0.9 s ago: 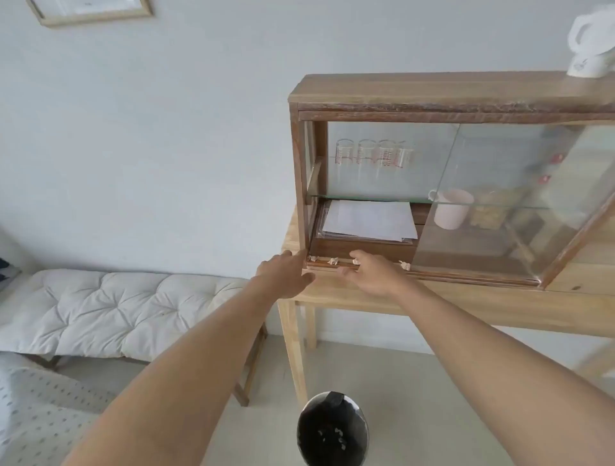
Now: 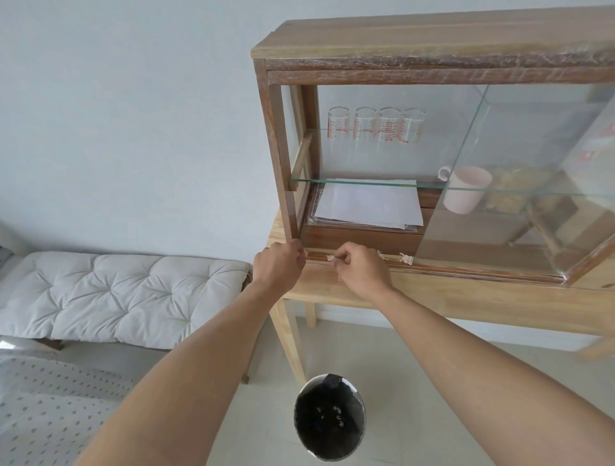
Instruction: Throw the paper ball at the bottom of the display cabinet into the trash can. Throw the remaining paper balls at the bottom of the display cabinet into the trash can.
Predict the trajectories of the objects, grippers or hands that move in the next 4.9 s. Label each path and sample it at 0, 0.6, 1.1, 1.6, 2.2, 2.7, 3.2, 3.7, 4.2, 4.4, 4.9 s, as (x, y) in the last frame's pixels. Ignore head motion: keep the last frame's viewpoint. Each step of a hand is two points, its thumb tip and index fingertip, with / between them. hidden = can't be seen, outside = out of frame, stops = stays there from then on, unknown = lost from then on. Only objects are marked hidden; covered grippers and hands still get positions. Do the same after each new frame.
small crumpled paper ball: (295, 288) (292, 311) (306, 374) (325, 416) hidden hidden hidden hidden hidden hidden hidden
small crumpled paper ball: (332, 258) (333, 315) (341, 386) (339, 409) hidden hidden hidden hidden hidden hidden hidden
small crumpled paper ball: hidden (353, 255) (353, 255) (353, 255) (353, 255) (353, 255) (349, 256) (328, 286) (308, 358) (312, 373) hidden
small crumpled paper ball: (380, 254) (380, 254) (380, 254) (380, 254) (380, 254) (380, 254) (379, 256) (371, 285) (353, 372) (342, 398) hidden
left hand: (299, 250)/(298, 251) (296, 307)/(296, 307) (309, 370)/(308, 368) (309, 367)/(309, 359) (309, 312)/(309, 300) (347, 268)/(346, 253) (349, 256)/(354, 248) (335, 284)/(336, 281) (311, 357)/(313, 355) (314, 368)/(310, 355) (303, 356)/(301, 340)
right hand: (331, 257)/(335, 262) (334, 316)/(337, 321) (341, 386)/(347, 393) (356, 379)/(356, 372) (377, 318)/(378, 310) (384, 273)/(382, 264) (381, 259)/(376, 255) (372, 289)/(371, 292) (353, 374)/(356, 383) (347, 393)/(350, 386) (359, 359)/(362, 351)

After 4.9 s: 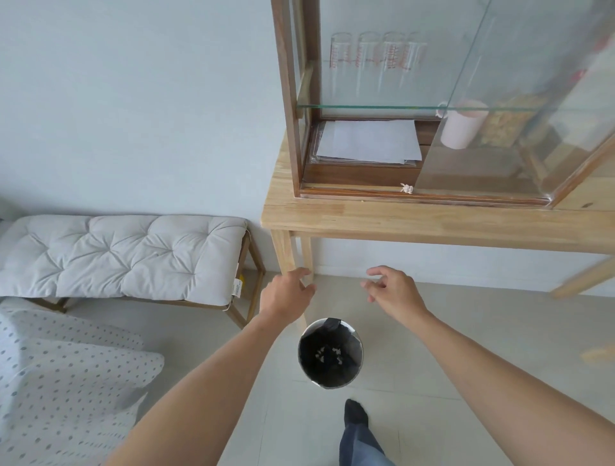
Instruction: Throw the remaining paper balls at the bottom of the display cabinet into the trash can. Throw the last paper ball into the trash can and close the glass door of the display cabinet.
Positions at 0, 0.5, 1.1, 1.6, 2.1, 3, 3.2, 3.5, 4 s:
small crumpled paper ball: (407, 188) (407, 188) (407, 190) (393, 209) (364, 304) hidden hidden hidden hidden
sliding glass cabinet door: (527, 101) (527, 101) (527, 101) (527, 101) (527, 101) (527, 101) (527, 101) (521, 105) (424, 103)
left hand: (312, 280)/(309, 268) (331, 222)/(325, 209) (340, 225)/(332, 215) (335, 241)/(326, 231) (327, 282)/(321, 270) (299, 196)/(288, 185) (307, 175)/(274, 142) (320, 173)/(283, 134) (322, 171)/(287, 135)
right hand: (363, 280)/(366, 275) (395, 212)/(395, 207) (414, 192)/(411, 195) (393, 210)/(395, 214) (363, 306)/(367, 310) (421, 181)/(419, 180) (472, 137)/(482, 93) (477, 138)/(503, 64) (393, 135)/(395, 62)

